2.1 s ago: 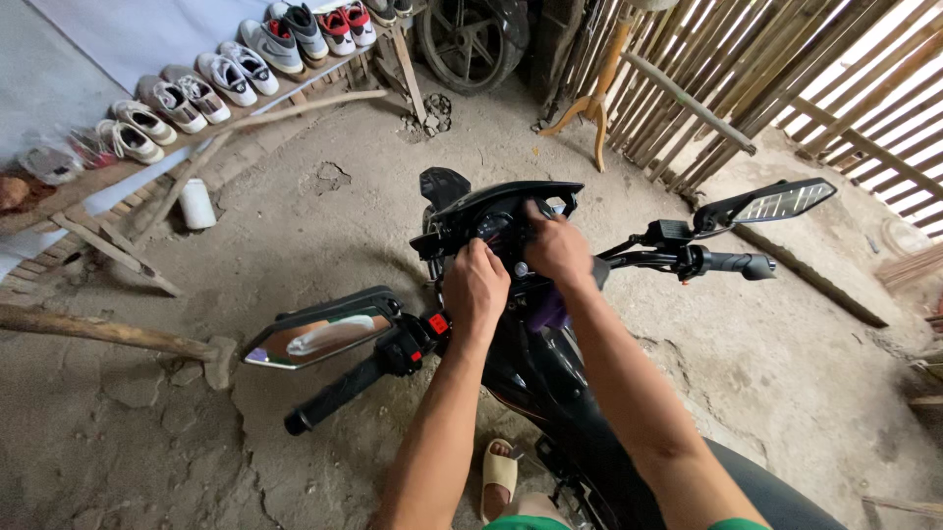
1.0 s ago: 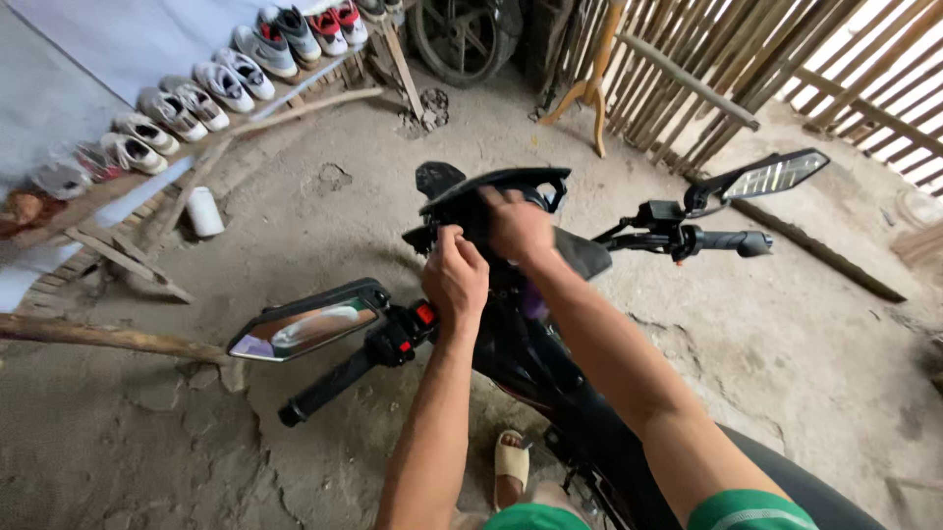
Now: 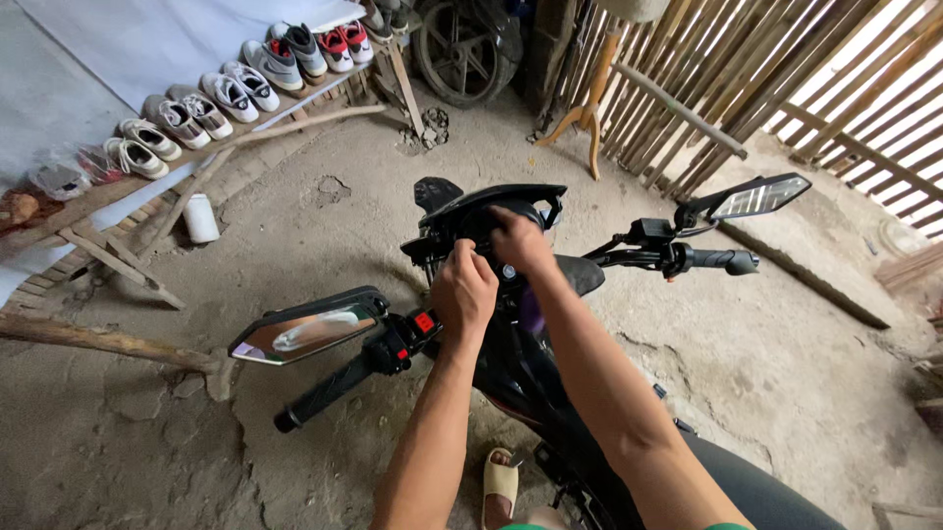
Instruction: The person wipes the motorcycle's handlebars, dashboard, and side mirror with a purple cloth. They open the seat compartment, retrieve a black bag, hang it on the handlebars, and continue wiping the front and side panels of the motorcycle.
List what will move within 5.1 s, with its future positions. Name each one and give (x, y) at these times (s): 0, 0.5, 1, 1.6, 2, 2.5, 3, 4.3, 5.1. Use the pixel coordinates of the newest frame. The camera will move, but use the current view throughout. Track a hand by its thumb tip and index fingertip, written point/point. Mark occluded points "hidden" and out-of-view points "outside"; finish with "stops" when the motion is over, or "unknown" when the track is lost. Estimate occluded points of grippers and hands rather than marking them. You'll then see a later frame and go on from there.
purple cloth: (548, 294) (550, 296) (543, 302) (568, 275) (533, 306) (517, 311) (516, 307) (524, 313) (526, 313)
right hand: (494, 236)/(492, 210) (501, 249)/(496, 207) (522, 240)/(535, 209) (495, 238)/(500, 234) (533, 248)/(543, 232) (497, 243)/(494, 211) (491, 259)/(490, 226) (505, 258)/(490, 221) (500, 262)/(499, 258)

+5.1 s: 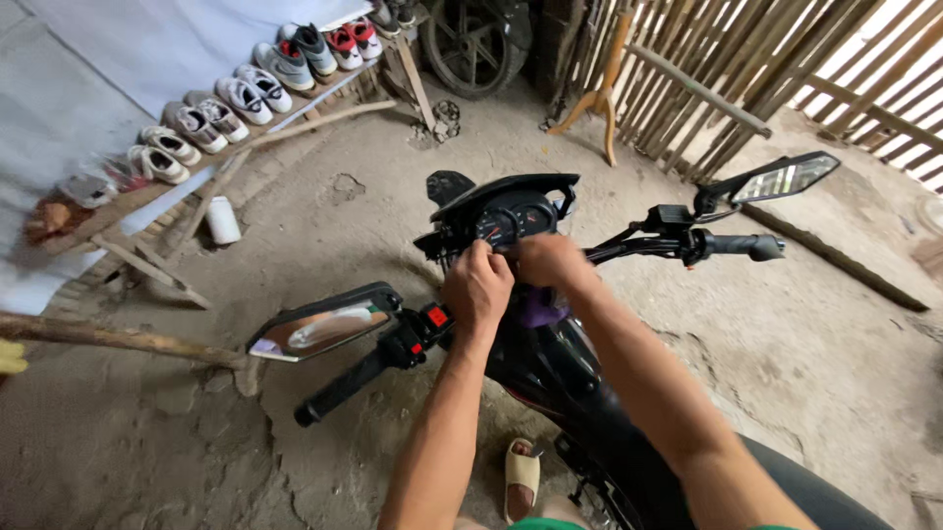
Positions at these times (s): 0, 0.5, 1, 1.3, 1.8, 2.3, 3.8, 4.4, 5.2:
purple cloth: (542, 306) (539, 299) (542, 300) (536, 297) (537, 297) (510, 298) (326, 492) (252, 514) (321, 495)
left hand: (488, 248)/(486, 251) (488, 246)/(484, 251) (490, 249)/(487, 254) (493, 254)/(488, 258) (503, 259)/(502, 256) (495, 349)/(504, 342) (230, 355)/(285, 338) (244, 349)/(289, 346) (205, 374)/(262, 332)
right hand: (515, 256)/(514, 252) (535, 245)/(540, 221) (535, 227)/(528, 195) (503, 228)/(492, 201) (531, 230)/(535, 199) (494, 241)/(490, 207) (314, 411)/(296, 360) (269, 421)/(253, 376) (338, 392)/(340, 350)

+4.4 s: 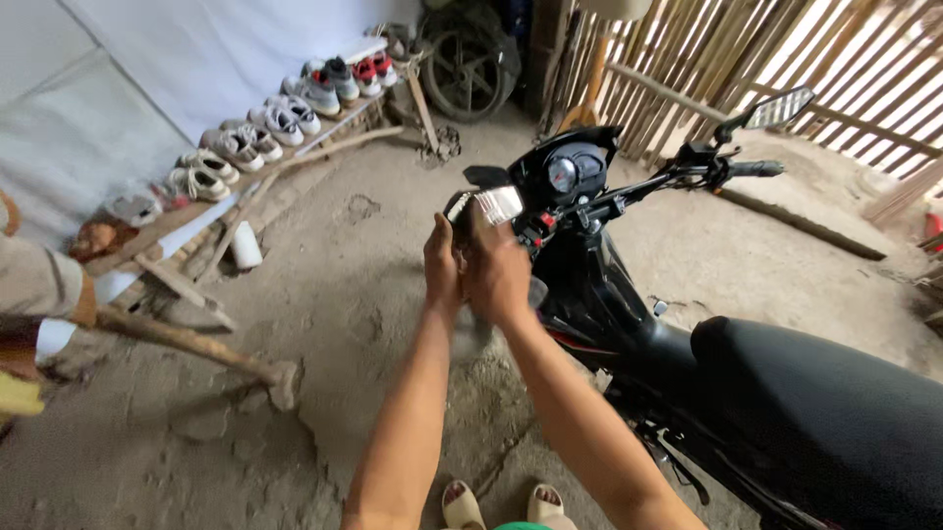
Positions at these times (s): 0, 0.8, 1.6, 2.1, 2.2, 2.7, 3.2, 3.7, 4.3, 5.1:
purple cloth: (480, 321) (501, 337) (502, 339) (485, 321) (490, 330) (493, 325) (502, 321) (509, 342) (518, 316) (524, 336)
left hand: (436, 219)/(464, 221) (435, 216)/(459, 196) (432, 218)/(457, 201) (438, 219)/(469, 219) (440, 222)/(468, 215) (443, 220)/(473, 216) (446, 220)/(474, 213) (448, 221)/(471, 214) stops
right hand: (482, 252)/(488, 198) (509, 249)/(512, 211) (510, 245)/(532, 201) (488, 253)/(484, 204) (499, 244)/(507, 196) (489, 251)/(492, 205) (500, 250)/(497, 203) (512, 246)/(519, 200) (489, 269)/(481, 220) (505, 266)/(504, 214)

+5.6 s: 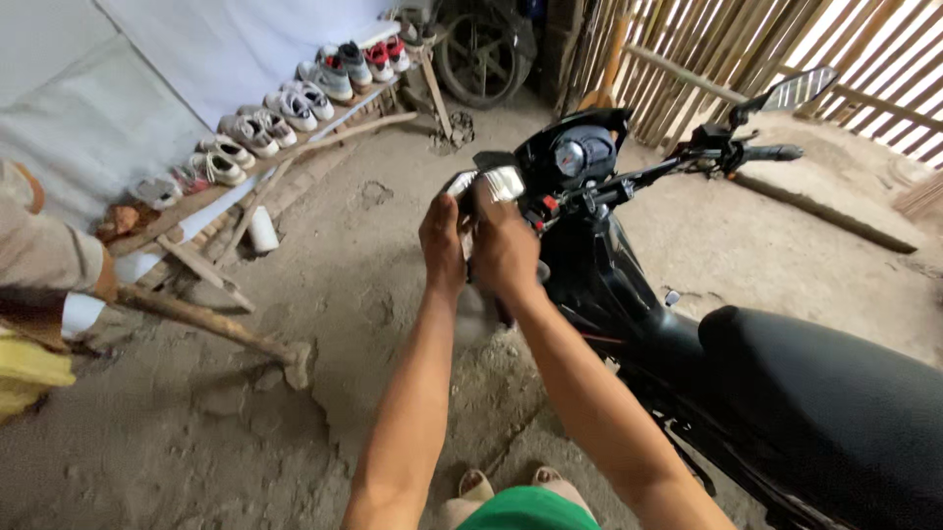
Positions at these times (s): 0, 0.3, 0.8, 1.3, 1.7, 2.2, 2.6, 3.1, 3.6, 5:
purple cloth: (480, 312) (498, 311) (508, 294) (472, 300) (509, 281) (545, 287) (557, 261) (565, 234) (551, 253) (529, 211)
left hand: (443, 198)/(463, 198) (438, 202)/(458, 203) (417, 196)/(446, 203) (427, 198)/(450, 199) (431, 188)/(454, 192) (424, 195)/(440, 187) (439, 203)/(451, 202) (433, 206)/(446, 228) (544, 215)/(548, 205) (435, 170)/(469, 159)
right hand: (482, 231)/(486, 178) (489, 227)/(493, 187) (463, 242)/(452, 192) (481, 240)/(474, 188) (500, 229)/(497, 181) (557, 208)/(561, 152) (542, 210)/(542, 163) (560, 173)/(544, 169) (562, 203)/(556, 199) (484, 242)/(488, 226)

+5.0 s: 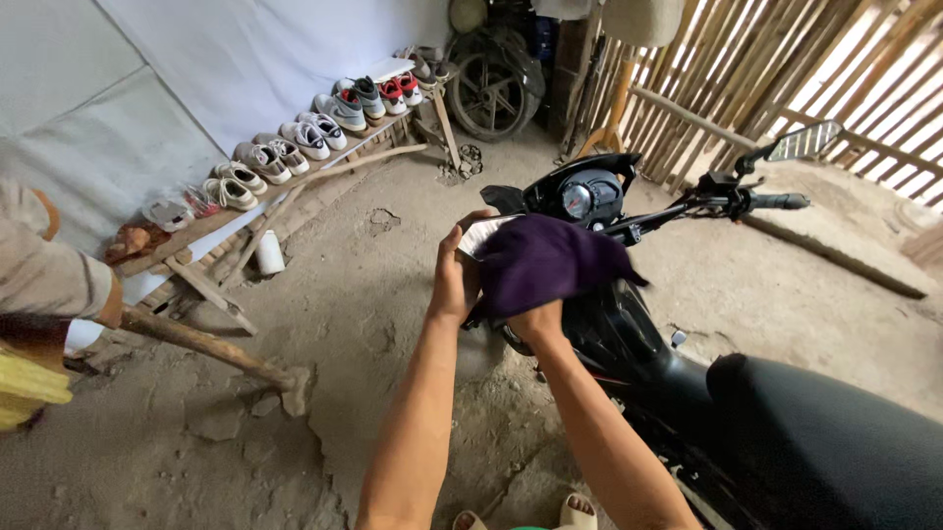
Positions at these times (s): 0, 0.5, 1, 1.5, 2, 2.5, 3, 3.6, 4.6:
purple cloth: (545, 262) (545, 269) (526, 252) (508, 251) (491, 257) (515, 269) (528, 243) (514, 252) (506, 258)
left hand: (455, 227)/(489, 215) (463, 229)/(493, 215) (456, 222)/(488, 209) (450, 223)/(482, 211) (443, 224)/(482, 215) (442, 218)/(484, 212) (439, 217)/(480, 206) (454, 211)/(490, 203) (447, 211)/(486, 194)
right hand: (498, 291)/(503, 275) (516, 282)/(532, 252) (495, 259)/(513, 232) (470, 267)/(480, 239) (467, 278)/(470, 251) (483, 287)/(489, 265) (483, 279)/(480, 252) (482, 265)/(476, 241) (493, 257)/(494, 230)

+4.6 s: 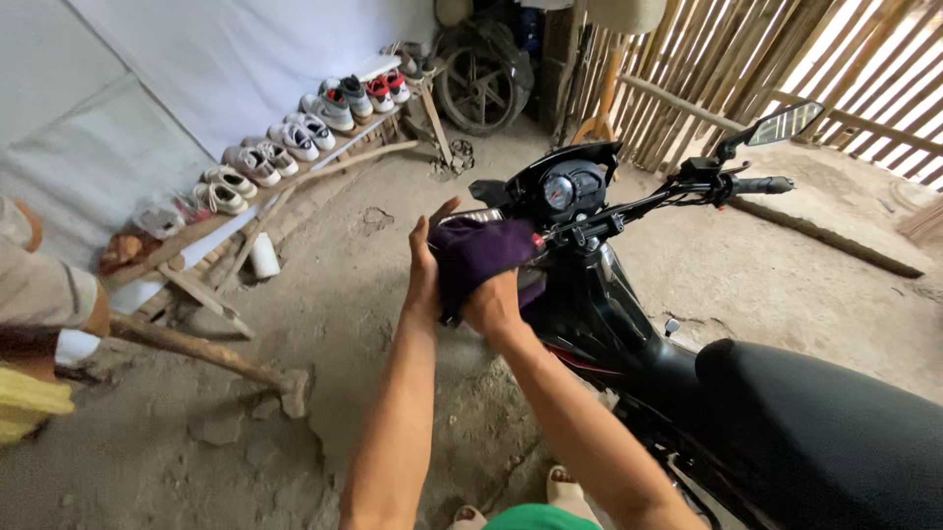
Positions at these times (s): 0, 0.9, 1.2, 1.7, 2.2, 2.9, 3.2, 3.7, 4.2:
purple cloth: (480, 258) (508, 260) (477, 252) (483, 242) (447, 263) (476, 233) (441, 267) (521, 306) outside
left hand: (421, 214)/(462, 195) (412, 226)/(453, 215) (413, 224)/(452, 215) (412, 220)/(445, 208) (408, 213)/(440, 199) (411, 226)/(445, 210) (436, 242)/(463, 216) (465, 310)/(479, 268) outside/(757, 516)
right hand: (468, 257)/(467, 231) (471, 263)/(478, 245) (453, 266)/(447, 241) (452, 264)/(451, 234) (420, 295)/(412, 254) (443, 225)/(444, 218) (398, 282)/(431, 236) (506, 316)/(545, 293) outside

